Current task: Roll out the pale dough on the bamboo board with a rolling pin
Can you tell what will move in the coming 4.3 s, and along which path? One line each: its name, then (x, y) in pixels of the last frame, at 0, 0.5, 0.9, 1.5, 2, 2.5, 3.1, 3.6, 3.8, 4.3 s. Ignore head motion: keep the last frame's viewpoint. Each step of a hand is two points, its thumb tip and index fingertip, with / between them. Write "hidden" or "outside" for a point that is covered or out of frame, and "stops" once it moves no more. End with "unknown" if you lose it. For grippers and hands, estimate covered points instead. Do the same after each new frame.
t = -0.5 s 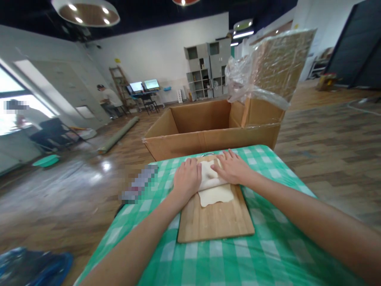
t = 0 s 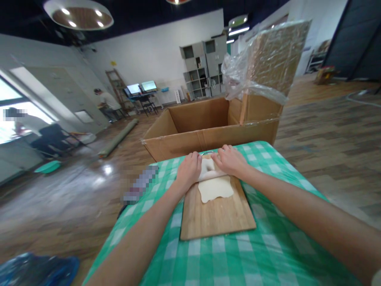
pale wooden rolling pin: (211, 175) (213, 193) (213, 187) (213, 175) (216, 199) (216, 171) (217, 174) (214, 204) (214, 202) (211, 172)
left hand: (201, 158)/(200, 161) (209, 196)/(201, 179) (208, 180)/(201, 169) (209, 166)/(204, 157) (216, 211)/(208, 186) (213, 159)/(205, 152) (214, 166)/(205, 156) (215, 224)/(204, 197) (211, 217)/(202, 193) (201, 164)/(202, 159)
right hand: (213, 156)/(220, 156) (218, 202)/(221, 178) (213, 181)/(217, 166) (213, 164)/(215, 158) (223, 220)/(225, 186) (216, 159)/(216, 156) unknown

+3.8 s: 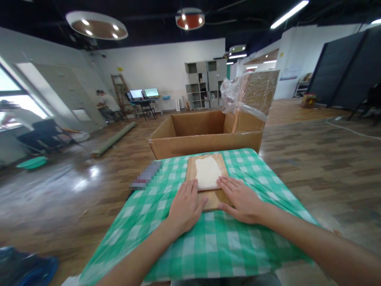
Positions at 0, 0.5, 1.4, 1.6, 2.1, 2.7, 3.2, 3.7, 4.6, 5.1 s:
pale wooden rolling pin: (208, 188) (206, 170) (209, 187) (209, 190) (209, 182) (209, 175) (209, 188) (210, 177) (212, 175) (211, 173)
left hand: (205, 198)/(199, 182) (198, 163)/(199, 159) (205, 205)/(199, 182) (206, 212)/(200, 185) unknown
right hand: (219, 207)/(217, 182) (210, 164)/(210, 157) (218, 210)/(218, 181) (220, 218)/(220, 185) unknown

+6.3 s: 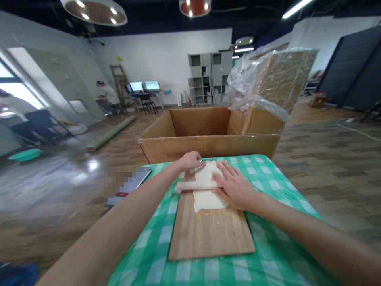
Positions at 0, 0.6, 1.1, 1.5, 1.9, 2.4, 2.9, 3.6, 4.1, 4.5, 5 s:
pale wooden rolling pin: (204, 186) (207, 204) (207, 204) (206, 203) (206, 203) (218, 171) (241, 158) (206, 191) (209, 174) stops
pale dough sheet: (209, 187) (203, 186) (203, 185) (203, 184) (204, 184) (208, 178) (213, 204) (208, 210) stops
left hand: (205, 165)/(201, 162) (206, 171)/(201, 161) (206, 171)/(201, 166) (204, 169)/(199, 165) (203, 170)/(199, 167) (208, 157)/(202, 158) (198, 224)/(198, 226) (194, 197)/(200, 189) (203, 166)/(199, 162) (201, 169)/(201, 163) (199, 170)/(198, 164)
right hand: (215, 189)/(214, 177) (222, 200)/(221, 202) (223, 200)/(221, 202) (223, 201)/(221, 202) (222, 200)/(221, 201) (234, 180)/(233, 179) (248, 169)/(247, 165) (221, 195)/(222, 193) (215, 168)/(216, 166) (215, 171)/(218, 167) (212, 169)/(217, 163)

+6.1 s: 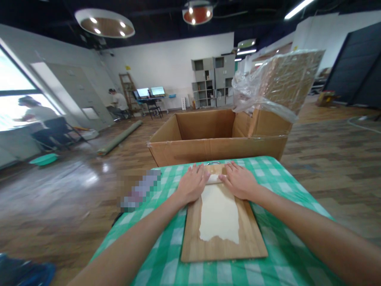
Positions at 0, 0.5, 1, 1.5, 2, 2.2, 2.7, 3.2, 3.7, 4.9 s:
left hand: (208, 176)/(204, 168) (209, 172)/(208, 165) (210, 167)/(212, 162) (209, 165)/(212, 161) (209, 170)/(208, 165) (205, 179)/(203, 171) (203, 165)/(201, 162) (206, 173)/(203, 166) (209, 169)/(207, 165) (206, 172)/(202, 166)

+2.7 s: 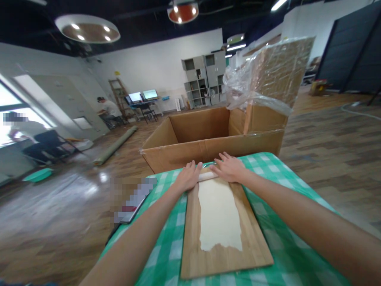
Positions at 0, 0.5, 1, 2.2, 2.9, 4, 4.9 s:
left hand: (200, 167)/(198, 164) (203, 176)/(200, 168) (206, 172)/(204, 167) (204, 174)/(198, 168) (206, 185)/(198, 172) (207, 173)/(204, 169) unknown
right hand: (211, 172)/(214, 165) (214, 180)/(220, 164) (217, 175)/(221, 169) (210, 170)/(214, 163) (216, 187)/(221, 169) (217, 175)/(222, 162) (214, 167)/(220, 162)

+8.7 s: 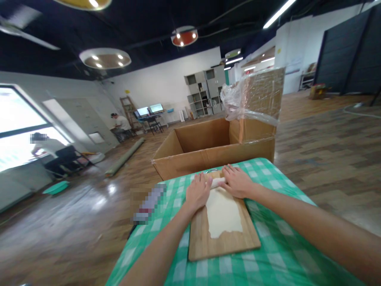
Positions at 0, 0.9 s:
left hand: (210, 183)/(206, 175) (205, 172)/(204, 169)
right hand: (219, 183)/(223, 169) (213, 171)/(218, 169)

